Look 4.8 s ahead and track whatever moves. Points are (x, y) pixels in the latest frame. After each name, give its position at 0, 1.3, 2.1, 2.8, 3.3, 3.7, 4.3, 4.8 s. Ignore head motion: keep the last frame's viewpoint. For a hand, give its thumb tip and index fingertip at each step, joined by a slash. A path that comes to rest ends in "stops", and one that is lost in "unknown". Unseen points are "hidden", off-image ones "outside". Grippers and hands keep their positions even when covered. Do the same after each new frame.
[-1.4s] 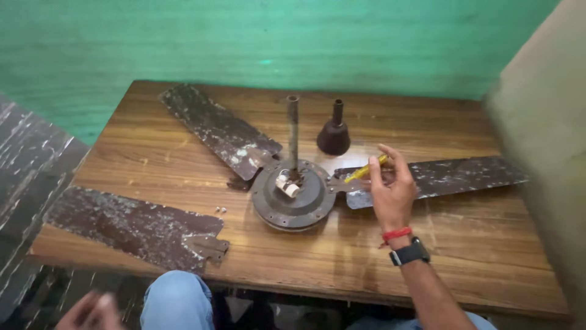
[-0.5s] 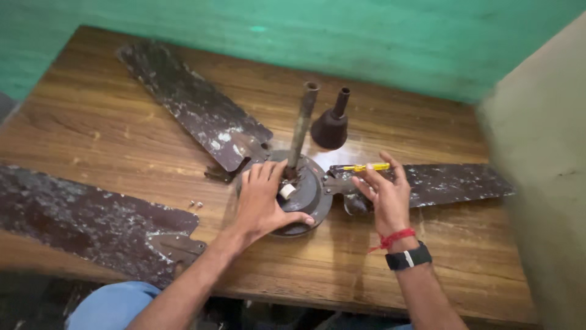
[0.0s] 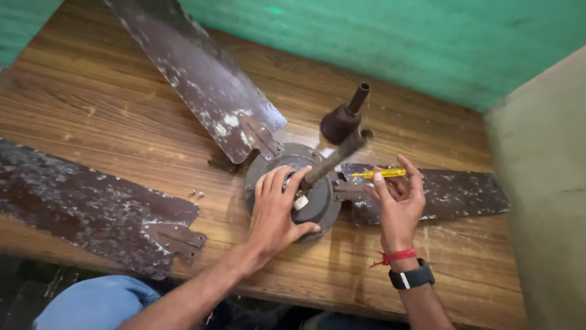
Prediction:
yellow screwdriver: (381, 173) (366, 176) (358, 177) stops
right hand: (379, 177)/(399, 156) (356, 182)/(367, 163) (362, 180)/(375, 166) (366, 179)/(371, 170) stops

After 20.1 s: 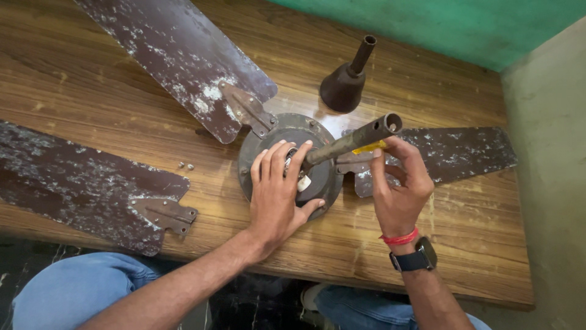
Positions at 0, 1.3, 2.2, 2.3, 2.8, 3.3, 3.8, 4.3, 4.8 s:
yellow screwdriver: (367, 148) (384, 147) hidden hidden hidden (379, 215) (216, 173) (202, 161) (205, 161)
left hand: (323, 205)/(308, 145) (321, 205)/(308, 144) (322, 202)/(309, 142) (322, 203)/(309, 142) (322, 204)/(310, 142) (323, 204)/(310, 145) (315, 195)/(305, 147) (327, 192)/(313, 139) (325, 196)/(313, 143)
right hand: (377, 151)/(386, 136) (394, 143)/(404, 128) (354, 125)/(347, 118) (345, 118)/(344, 109) (340, 116)/(345, 113) (361, 223)/(348, 216) (197, 180)/(198, 169) (195, 170)/(194, 161) (200, 170)/(199, 159)

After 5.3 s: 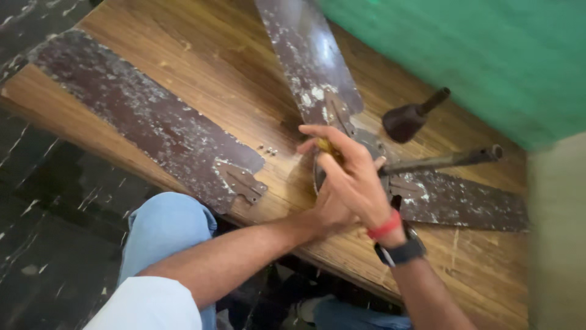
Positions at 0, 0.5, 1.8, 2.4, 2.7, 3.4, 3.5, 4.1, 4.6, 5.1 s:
yellow screwdriver: (324, 147) (470, 207) (432, 202) (435, 204) (434, 201) (435, 198) (435, 198) (436, 193) stops
ceiling fan with two blades and downrod: (364, 169) (362, 177) (369, 181) (369, 182) (367, 180) (367, 177) (366, 176) stops
left hand: (375, 192)/(374, 157) (378, 216)/(390, 160) (378, 215)/(389, 162) (379, 217)/(385, 161) (376, 218)/(383, 160) (374, 216)/(393, 159) stops
right hand: (326, 161)/(306, 132) (481, 201)/(490, 189) (436, 195)/(448, 181) (446, 202)/(464, 178) (447, 195)/(464, 176) (454, 199)/(463, 192) (454, 202)/(463, 194) (453, 199)/(460, 190) (447, 199)/(455, 190) (446, 198)/(455, 189)

